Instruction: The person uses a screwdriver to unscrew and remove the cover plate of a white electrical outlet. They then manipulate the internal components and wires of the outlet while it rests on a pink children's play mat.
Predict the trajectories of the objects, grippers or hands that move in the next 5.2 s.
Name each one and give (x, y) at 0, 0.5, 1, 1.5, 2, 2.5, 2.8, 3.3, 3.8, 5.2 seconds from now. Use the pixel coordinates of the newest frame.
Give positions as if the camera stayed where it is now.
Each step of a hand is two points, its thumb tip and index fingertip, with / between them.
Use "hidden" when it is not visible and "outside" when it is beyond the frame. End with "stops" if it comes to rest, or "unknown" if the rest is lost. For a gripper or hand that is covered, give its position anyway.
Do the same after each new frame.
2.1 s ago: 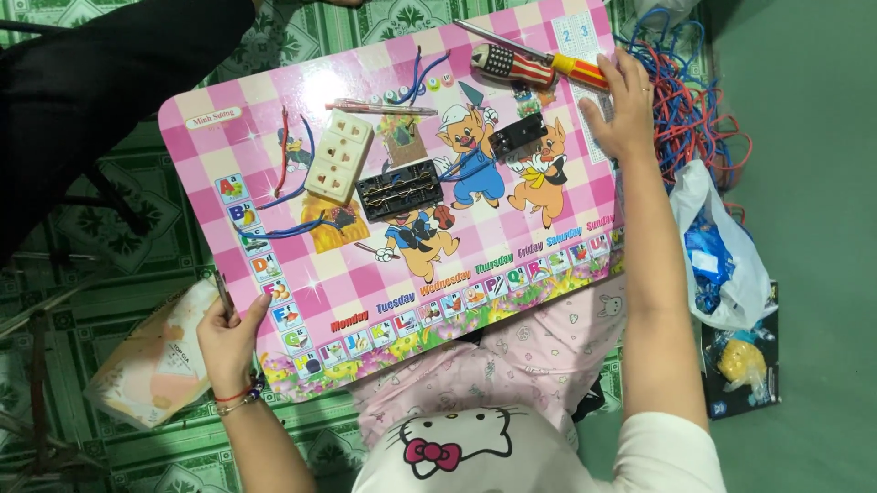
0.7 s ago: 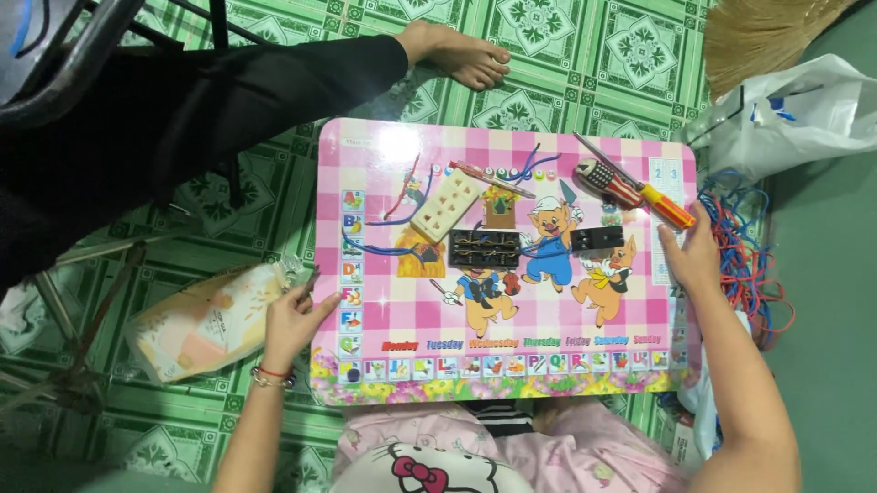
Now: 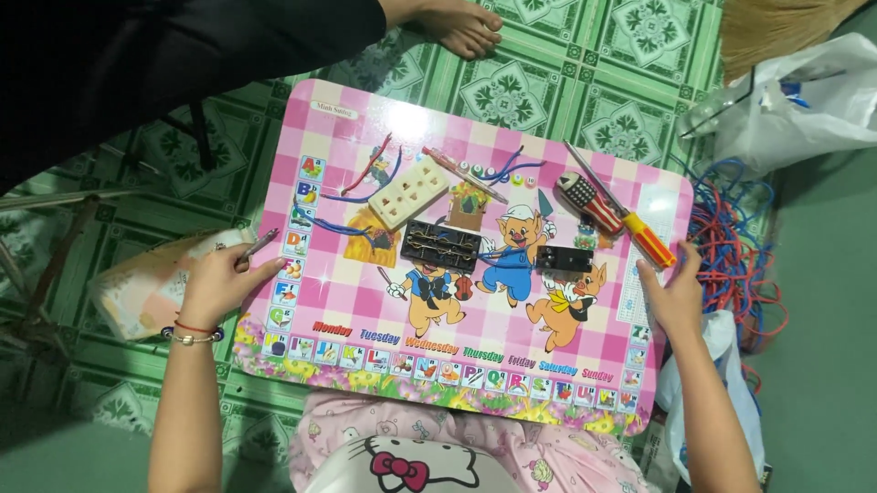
white outlet cover plate: (408, 192) (408, 192) (408, 192) (408, 192) (408, 192) (408, 192) (408, 192) (408, 192) (415, 192) (390, 170)
long metal screwdriver shaft: (256, 246) (255, 250) (335, 285) (557, 336) (610, 243) (623, 230) (643, 237) (635, 240) (622, 245) (509, 292)
left hand: (283, 262)/(263, 266) (276, 266)/(257, 271) (407, 273)/(418, 246) (538, 358)/(561, 322) (461, 249)/(460, 210) (458, 271)/(472, 232) (443, 241)/(448, 219) (438, 264)/(440, 225) (454, 262)/(448, 214) (362, 181)/(385, 161)
right hand: (638, 260)/(680, 241) (641, 265)/(683, 243) (545, 293)/(530, 259) (527, 296)/(523, 281) (580, 236)/(558, 244) (601, 223)/(573, 230) (625, 229)/(595, 235) (614, 233)/(586, 238) (595, 231)/(575, 239) (507, 305)/(510, 329)

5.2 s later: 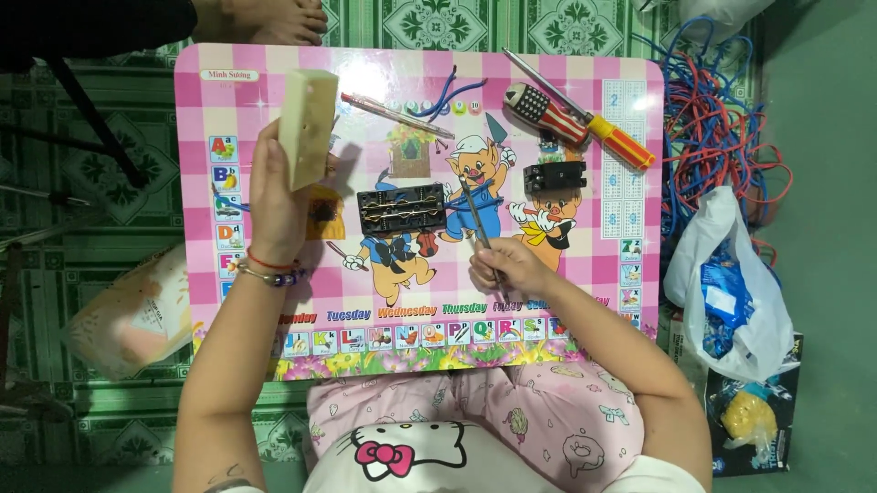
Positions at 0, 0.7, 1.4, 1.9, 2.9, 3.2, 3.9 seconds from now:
white outlet cover plate: (310, 129) (400, 203) (423, 227) (450, 243) (468, 252) stops
black outlet base with blue wires: (401, 210) (411, 233) (430, 251) hidden hidden hidden hidden
long metal screwdriver shaft: (481, 236) (489, 240) (487, 238) (548, 210) (551, 254) (654, 193) (699, 172)
left hand: (267, 145)/(296, 118) (398, 230)/(400, 190) (423, 250)/(430, 217) (448, 269)/(450, 213) (439, 238)/(444, 205) (397, 177)/(409, 162) (537, 147)/(537, 143)
right hand: (480, 250)/(490, 274) (487, 236)/(483, 268) (482, 242)/(479, 271) (509, 230)/(494, 244) (522, 255)/(500, 261) (640, 196)/(604, 200) (700, 165)/(669, 169)

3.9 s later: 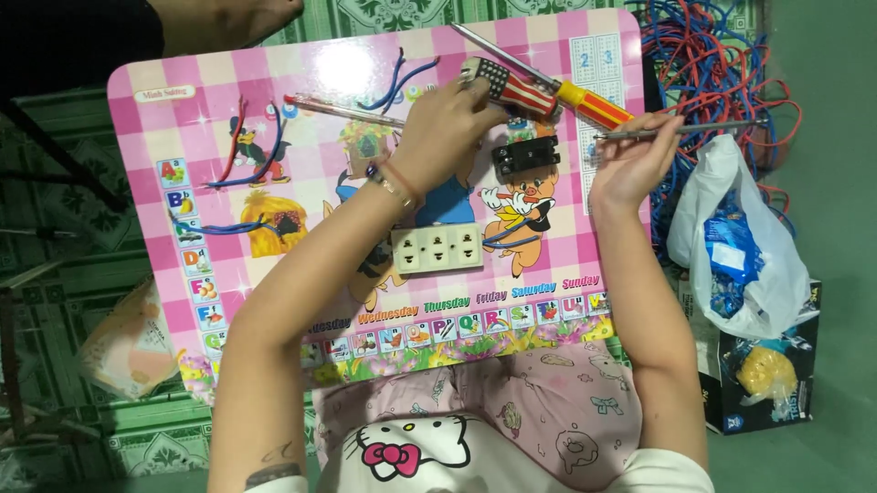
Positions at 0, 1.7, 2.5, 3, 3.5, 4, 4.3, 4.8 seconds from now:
long metal screwdriver shaft: (678, 129) (692, 126) (586, 52) (564, 12) (590, 19) (590, 34) (590, 40) (590, 46)
American flag screwdriver handle: (511, 89) (511, 89) (514, 78) (519, 44) (533, 24) (535, 30) (534, 33) (534, 40)
yellow and red screwdriver: (569, 93) (569, 93) (568, 90) (550, 76) (570, 90) (571, 95) stops
small black circuit breaker: (526, 156) (526, 156) (526, 156) (526, 156) (535, 165) (537, 187) (531, 135) (513, 115)
left hand: (498, 122)/(497, 118) outside unknown
right hand: (679, 121)/(646, 129) (688, 113)/(659, 126) (545, 128)/(572, 66) (547, 67)/(583, 62) (558, 45)/(589, 52) (555, 49)/(590, 57) (556, 54)/(588, 60) (556, 56)/(588, 65)

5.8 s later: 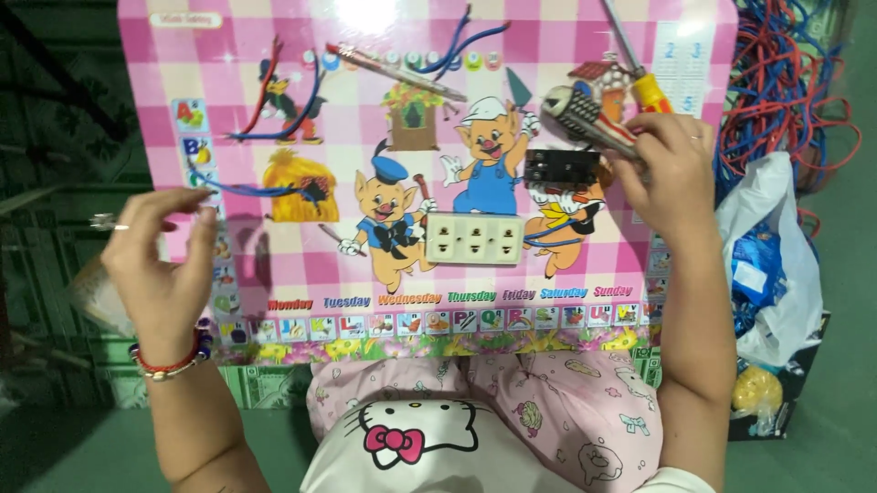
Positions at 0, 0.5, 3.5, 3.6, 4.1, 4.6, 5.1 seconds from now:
long metal screwdriver shaft: (603, 137) (743, 168) (755, 143) (748, 152) (762, 145) (704, 145) (554, 195)
left hand: (207, 205)/(206, 196) (275, 225)/(260, 220) (426, 240)/(415, 218) (407, 176)/(414, 159) (423, 96)/(425, 103) (438, 201)/(435, 198) (457, 240)/(454, 236)
right hand: (609, 151)/(626, 147) (749, 150)/(713, 168) (759, 135)/(688, 135) (747, 143)/(680, 135) (746, 132)/(676, 137) (683, 141)/(630, 150) (500, 204)/(488, 202)

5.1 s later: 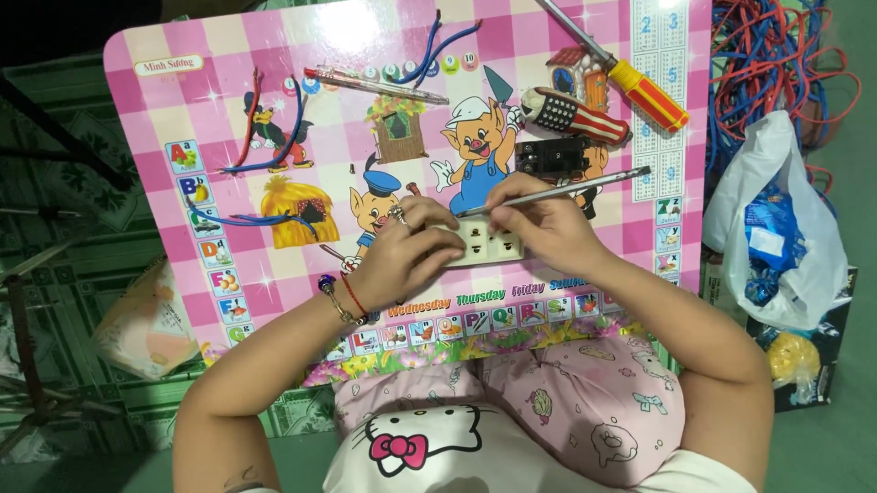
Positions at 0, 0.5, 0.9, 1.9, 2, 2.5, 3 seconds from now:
white outlet cover plate: (477, 240) (468, 242) (462, 244) (453, 247) stops
long metal screwdriver shaft: (551, 193) (524, 212) (517, 233) (488, 257) (496, 250) (504, 257) (502, 243)
left hand: (461, 249)/(458, 246) (456, 248)/(456, 243) (465, 264)/(456, 242) stops
right hand: (499, 209)/(486, 208) (474, 229)/(478, 237) (463, 245)/(473, 244) (448, 259)/(452, 249) (449, 258)/(455, 251) (458, 263)/(453, 246) (456, 260)/(463, 245)

